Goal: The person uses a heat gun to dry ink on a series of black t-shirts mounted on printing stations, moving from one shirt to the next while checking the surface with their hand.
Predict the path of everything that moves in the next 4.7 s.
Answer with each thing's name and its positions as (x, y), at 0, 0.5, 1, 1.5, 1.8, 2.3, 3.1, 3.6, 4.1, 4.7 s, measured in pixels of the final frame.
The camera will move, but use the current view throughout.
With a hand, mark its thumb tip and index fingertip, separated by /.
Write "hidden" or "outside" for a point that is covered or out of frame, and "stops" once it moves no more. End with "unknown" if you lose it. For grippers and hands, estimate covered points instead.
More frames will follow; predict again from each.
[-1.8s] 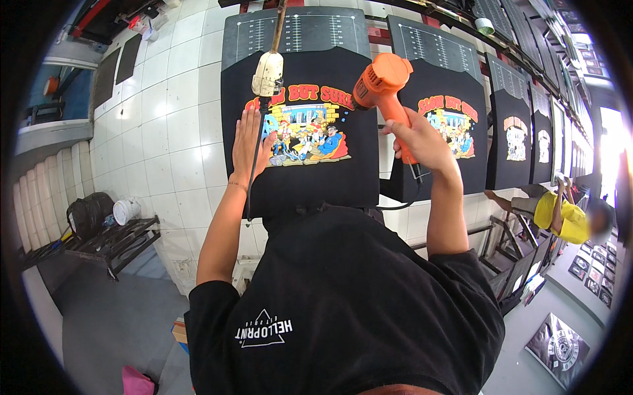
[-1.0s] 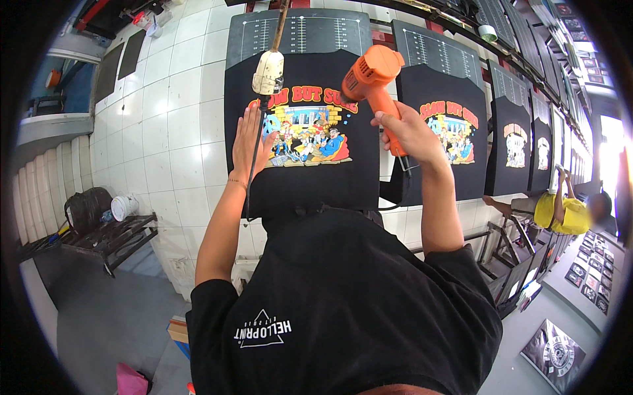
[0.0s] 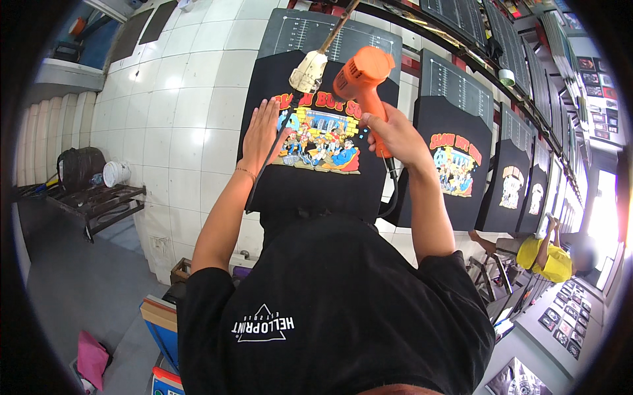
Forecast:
orange heat gun: (364, 85) (344, 79) (313, 80) (287, 85) (281, 86) (287, 72) (486, 174) (483, 141) (475, 134) (471, 144)
power cord with white socket: (308, 74) (307, 73) (211, 86) (231, 58) (236, 32) (222, 67) (290, 94) (292, 89) (312, 96) (312, 96)
left hand: (289, 127)/(276, 102) (261, 159)/(266, 167) (213, 169)/(219, 184) (206, 144)/(207, 160) (208, 118)/(212, 133) (199, 151)/(207, 161) (289, 186)/(281, 190) (289, 188)/(281, 188) (344, 191)/(328, 183) (368, 122)/(352, 104)
right hand: (363, 116)/(362, 118) (343, 113)/(341, 113) (317, 106)/(320, 111) (297, 111)/(302, 114) (289, 115)/(294, 118) (280, 105)/(288, 108) (483, 209)/(475, 199) (487, 166)/(483, 168) (476, 165)/(472, 164) (474, 177)/(470, 176)

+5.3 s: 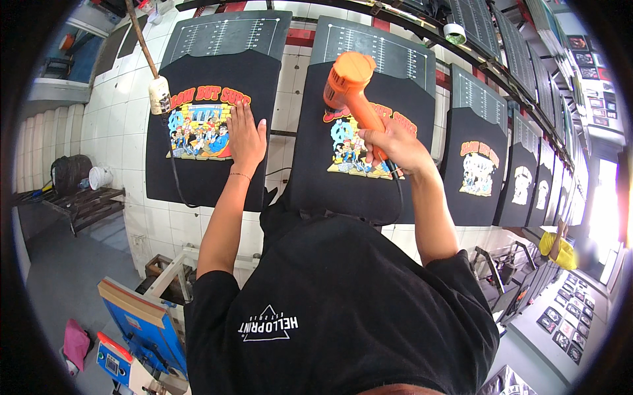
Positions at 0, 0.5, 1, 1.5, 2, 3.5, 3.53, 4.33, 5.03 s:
orange heat gun: (351, 91) (351, 90) (359, 87) (358, 94) (365, 96) (382, 92) (380, 91) (389, 95) (395, 86)
right hand: (359, 134)/(361, 135) (359, 135)/(360, 137) (364, 130)/(363, 130) (369, 138)/(367, 135) (376, 138)/(377, 136) (384, 132)/(383, 131) (384, 132)/(382, 132) (399, 135)/(397, 135) (398, 125)/(399, 129)

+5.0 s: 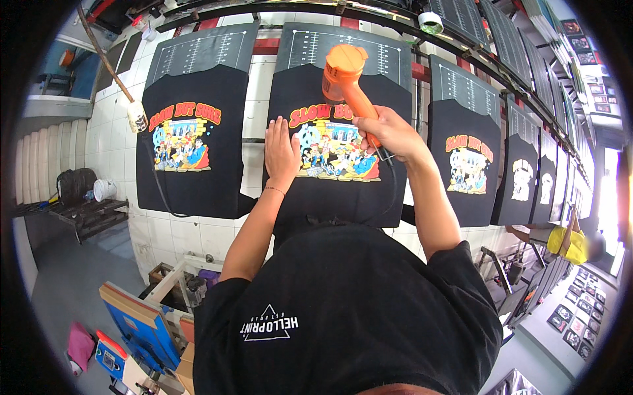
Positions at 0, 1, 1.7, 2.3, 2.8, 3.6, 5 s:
orange heat gun: (347, 83) (358, 85) (368, 92) (376, 100) (379, 92) (391, 98) (406, 112)
left hand: (294, 136)/(284, 121) (298, 128)/(288, 110) (299, 128)/(288, 109) (306, 133)/(294, 111) (308, 134)/(296, 110) unknown
right hand: (354, 123)/(358, 127) (365, 125)/(367, 129) (375, 133)/(377, 135) (383, 139)/(385, 142) (384, 129)/(384, 132) (394, 136)/(396, 139) (410, 145)/(411, 150)

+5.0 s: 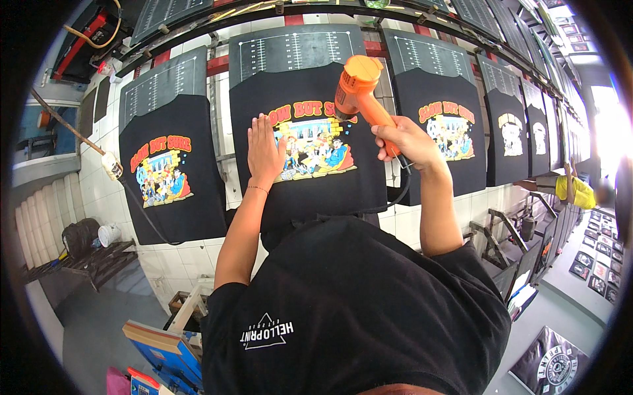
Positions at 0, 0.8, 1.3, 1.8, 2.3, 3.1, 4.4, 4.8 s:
orange heat gun: (361, 94) (370, 96) (379, 102) (383, 107) (378, 96) (379, 105) (245, 119) (335, 138)
power cord with white socket: (113, 166) (113, 166) (113, 166) (113, 166) (113, 166) (113, 166) (116, 161) (176, 164)
left hand: (283, 137)/(267, 118) (283, 145)/(267, 125) (285, 148)/(269, 128) (272, 137)/(254, 121) (274, 144)/(257, 126) (277, 153)/(259, 136) (169, 227)/(169, 228) (261, 228)/(261, 228)
right hand: (372, 127)/(375, 131) (377, 133)/(380, 138) (386, 138)/(388, 142) (391, 141)/(392, 145) (381, 131)/(382, 135) (386, 141)/(386, 143) (266, 155)/(279, 156) (361, 187)/(361, 181)

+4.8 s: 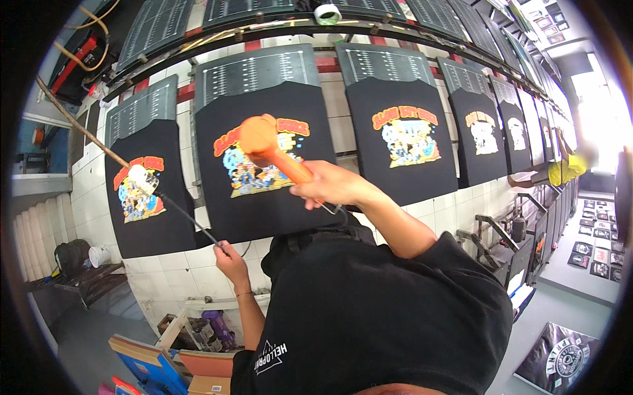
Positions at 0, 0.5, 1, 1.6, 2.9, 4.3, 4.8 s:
orange heat gun: (267, 148) (454, 106) (464, 105) (461, 103) (463, 109) (452, 99) (455, 104)
power cord with white socket: (142, 179) (179, 149) (181, 150) (179, 152) (173, 155) (179, 138) (179, 136)
left hand: (223, 242)/(225, 243) (279, 214)/(265, 213) (278, 209)/(266, 213) (278, 208)/(269, 214) (277, 207)/(265, 213) (291, 199)/(271, 198) (314, 132)/(293, 124)
right hand: (294, 192)/(298, 187) (460, 135)/(457, 139) (467, 125)/(465, 129) (464, 124)/(462, 128) (467, 132)/(465, 135) (459, 120)/(456, 123) (462, 128)/(458, 130)

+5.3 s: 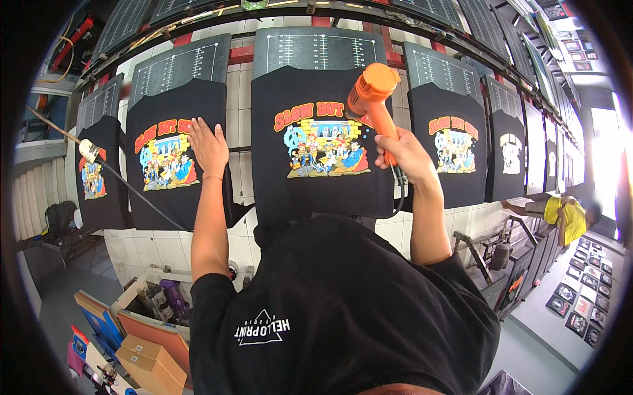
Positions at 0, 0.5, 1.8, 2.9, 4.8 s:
orange heat gun: (374, 100) (366, 90) (351, 97) (331, 84) (314, 83)
right hand: (377, 137)/(376, 139) (370, 124)/(370, 128) (363, 132)/(361, 132) (343, 118)/(346, 122) (324, 119)/(327, 123)

